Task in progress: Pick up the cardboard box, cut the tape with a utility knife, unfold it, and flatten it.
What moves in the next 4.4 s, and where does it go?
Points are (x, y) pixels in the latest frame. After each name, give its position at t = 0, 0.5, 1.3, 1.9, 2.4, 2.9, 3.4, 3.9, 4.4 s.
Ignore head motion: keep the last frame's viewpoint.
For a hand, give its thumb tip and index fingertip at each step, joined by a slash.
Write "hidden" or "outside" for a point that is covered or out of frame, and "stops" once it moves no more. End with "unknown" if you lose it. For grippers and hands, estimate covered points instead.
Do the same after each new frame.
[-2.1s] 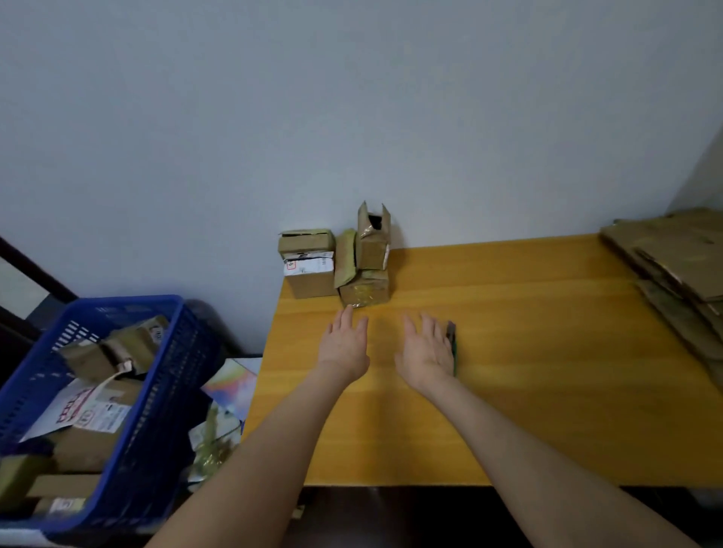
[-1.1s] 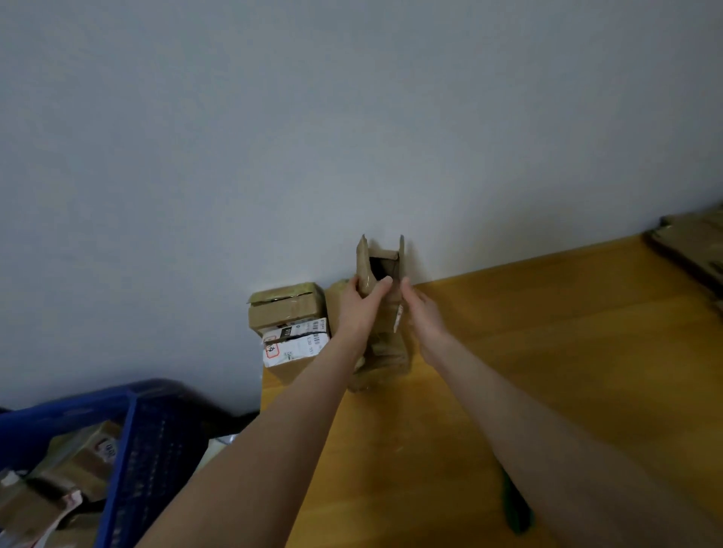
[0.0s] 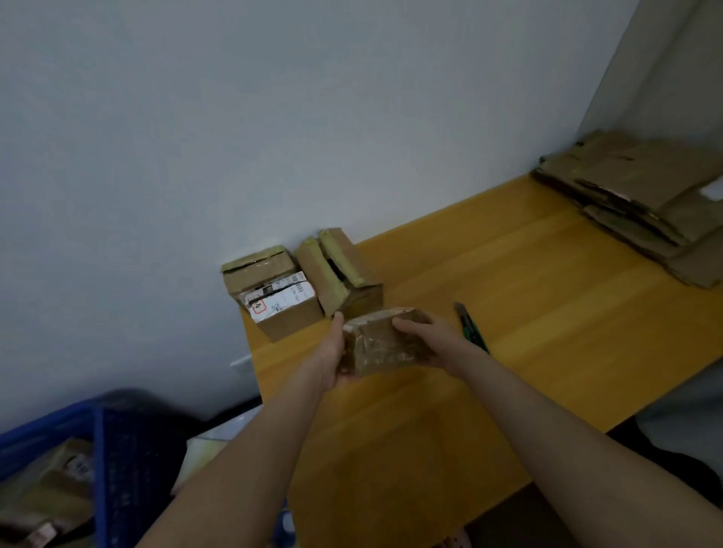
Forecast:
small taped cardboard box: (384, 341) (361, 362) (387, 356) (362, 359) (362, 362) (362, 362) (364, 363) (363, 363) (375, 381)
green utility knife: (471, 332) (471, 332) (472, 330) (453, 367) (425, 366) (420, 371) (423, 379) (429, 391) (416, 385)
left hand: (340, 312)/(366, 340) (322, 347)/(331, 328) (394, 387)/(376, 324) (362, 383)/(348, 325) (359, 390)/(345, 332) (359, 389)/(346, 332) (359, 389)/(347, 330) (359, 390)/(348, 331) (380, 369)/(352, 360)
right hand: (390, 321)/(396, 319) (377, 344)/(388, 345) (466, 362)/(456, 350) (417, 358)/(417, 358) (417, 367)/(407, 350) (416, 373)/(407, 349) (418, 383)/(408, 357) (424, 396)/(415, 368) (400, 382)/(405, 365)

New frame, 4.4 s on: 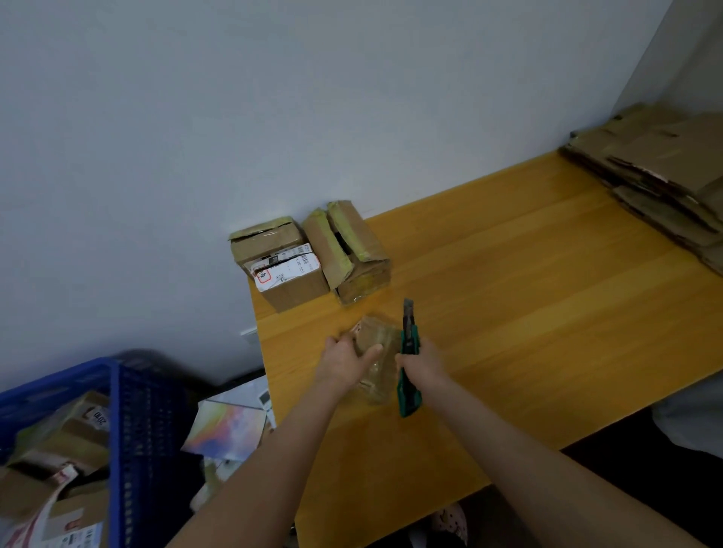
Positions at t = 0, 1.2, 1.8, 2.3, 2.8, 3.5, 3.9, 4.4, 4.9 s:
small taped cardboard box: (375, 356) (368, 296) (367, 306) (365, 306) (365, 294) (372, 336) (375, 337) (392, 325) (395, 319)
green utility knife: (409, 359) (417, 294) (423, 334) (421, 340) (419, 337) (448, 347) (463, 386) stops
left hand: (380, 344)/(353, 333) (361, 295)/(363, 304) (366, 309)/(359, 309) (373, 306)/(362, 309) (370, 296)/(358, 297) (360, 333)/(363, 335) (368, 336)/(356, 325) (375, 324)/(370, 304) (377, 306)/(356, 268)
right hand: (398, 358)/(406, 341) (395, 285)/(395, 272) (407, 320)/(401, 274) (402, 322)/(394, 280) (400, 320)/(396, 299) (441, 353)/(454, 334) (398, 322)/(412, 313) (395, 326)/(393, 323) (397, 320)/(407, 312)

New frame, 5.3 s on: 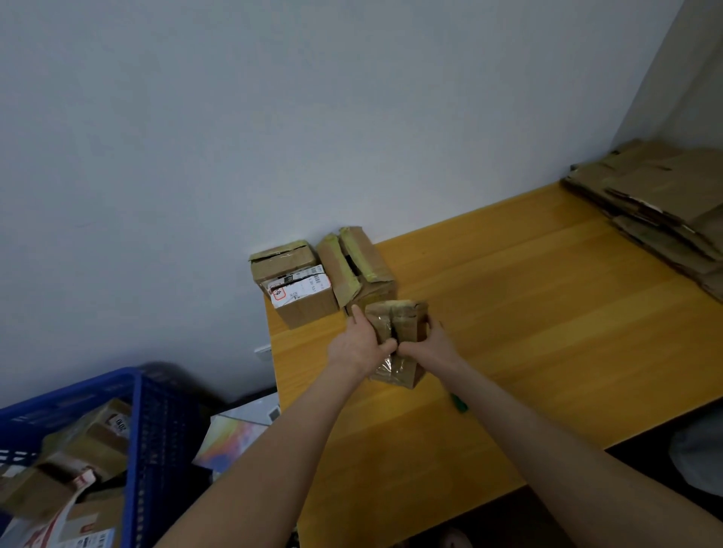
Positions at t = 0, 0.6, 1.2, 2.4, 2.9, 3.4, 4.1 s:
small taped cardboard box: (396, 342) (402, 334) (395, 346) (374, 344) (376, 342) (380, 342) (366, 346)
green utility knife: (458, 401) (458, 401) (458, 401) (428, 328) (404, 332) (425, 330) (423, 373)
left hand: (393, 339)/(353, 300) (375, 322)/(373, 336) (389, 330)/(380, 331) (355, 342)/(350, 356) (373, 350)/(367, 318) (368, 334)/(370, 339) (346, 341)/(351, 344)
right hand: (396, 347)/(409, 323) (410, 338)/(414, 324) (401, 336)/(406, 335) (436, 337)/(430, 330) (409, 341)/(406, 343) (426, 349)/(426, 337) (425, 389)/(420, 362)

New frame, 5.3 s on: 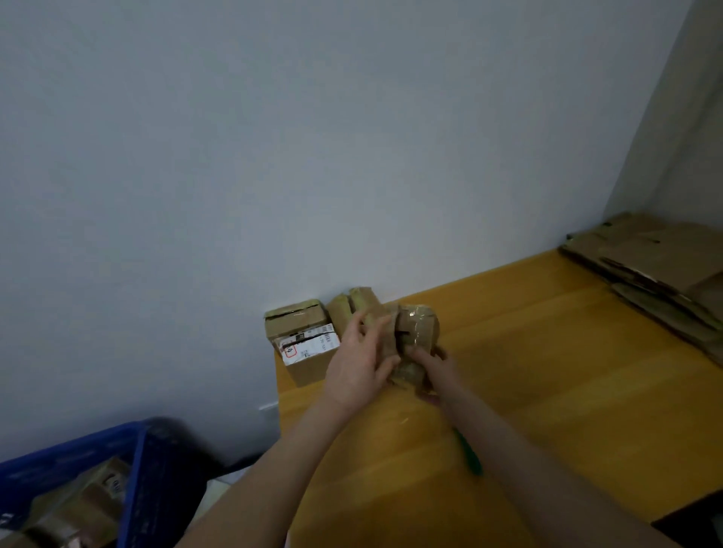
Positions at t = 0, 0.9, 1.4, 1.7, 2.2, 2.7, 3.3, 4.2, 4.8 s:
small taped cardboard box: (404, 342) (422, 354) (412, 361) (400, 360) (417, 369) (400, 348) (415, 340) (397, 365) (409, 365)
left hand: (397, 352)/(388, 318) (405, 344)/(399, 358) (388, 347)/(385, 355) (369, 346)/(370, 354) (402, 336)/(385, 360) (383, 339)/(339, 324) (358, 343)/(374, 340) (379, 373)/(369, 331) (368, 388)/(366, 329)
right hand: (403, 351)/(418, 347) (404, 349)/(434, 340) (434, 342)/(429, 356) (431, 351)/(424, 353) (421, 357)/(435, 321) (437, 340)/(433, 357) (453, 350)/(446, 347) (418, 375)/(422, 333) (451, 367)/(437, 362)

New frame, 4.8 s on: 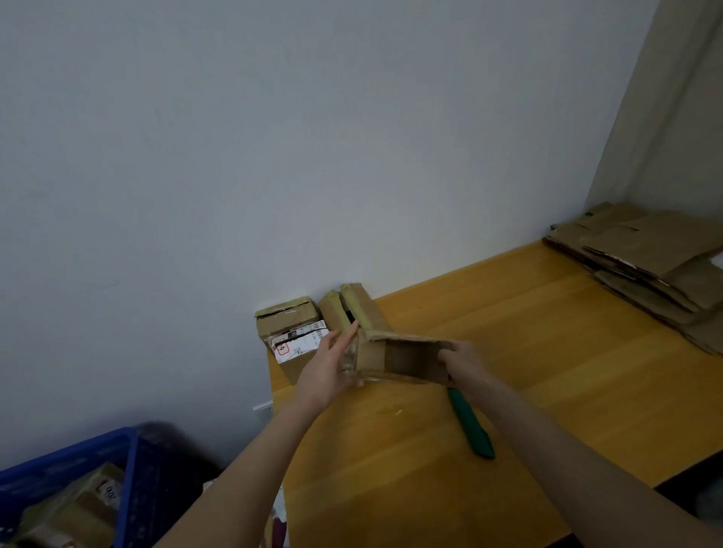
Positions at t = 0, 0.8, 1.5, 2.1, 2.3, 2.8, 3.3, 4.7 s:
small taped cardboard box: (401, 356) (405, 356) (401, 377) (394, 441) (392, 458) (397, 479) (399, 489) (476, 405)
left hand: (361, 381)/(358, 322) (351, 367)/(362, 371) (365, 397)/(367, 379) (360, 424)/(355, 418) (358, 434)/(332, 414) (385, 444)/(374, 418) (387, 443)/(373, 419) (469, 401)/(456, 404)
right hand: (442, 357)/(428, 353) (449, 360)/(442, 344) (428, 362)/(432, 367) (428, 409)/(442, 373) (403, 423)/(402, 389) (387, 434)/(383, 407) (387, 435)/(384, 409) (539, 397)/(563, 382)

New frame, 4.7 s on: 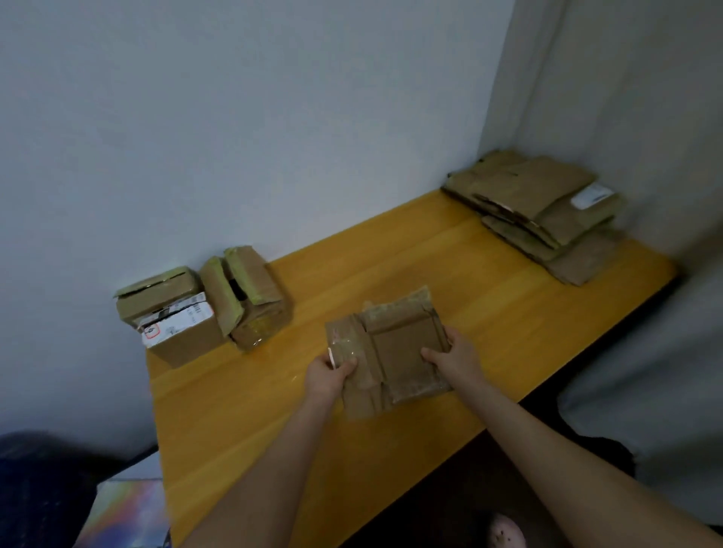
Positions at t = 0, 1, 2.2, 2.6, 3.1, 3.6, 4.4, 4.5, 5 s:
small taped cardboard box: (387, 353) (545, 175) (534, 181) stops
long cardboard box with yellow tape: (245, 296) (245, 296) (245, 296) (245, 296) (245, 296) (262, 295) (288, 287) (287, 303) (275, 366)
left hand: (355, 358)/(344, 363) (512, 188)/(509, 184) (435, 280)/(411, 256) (316, 342)/(293, 317) (246, 332)/(217, 317) (268, 308)/(242, 320) (263, 314)/(229, 250) (252, 303)/(222, 267) (222, 371)/(199, 379)
right hand: (418, 345)/(442, 327) (584, 175)/(600, 156) (466, 246)/(461, 220) (354, 306)/(347, 278) (279, 314)/(291, 291) (285, 276)/(297, 292) (296, 252)/(301, 272) (305, 259)/(307, 272) (299, 370)/(314, 332)

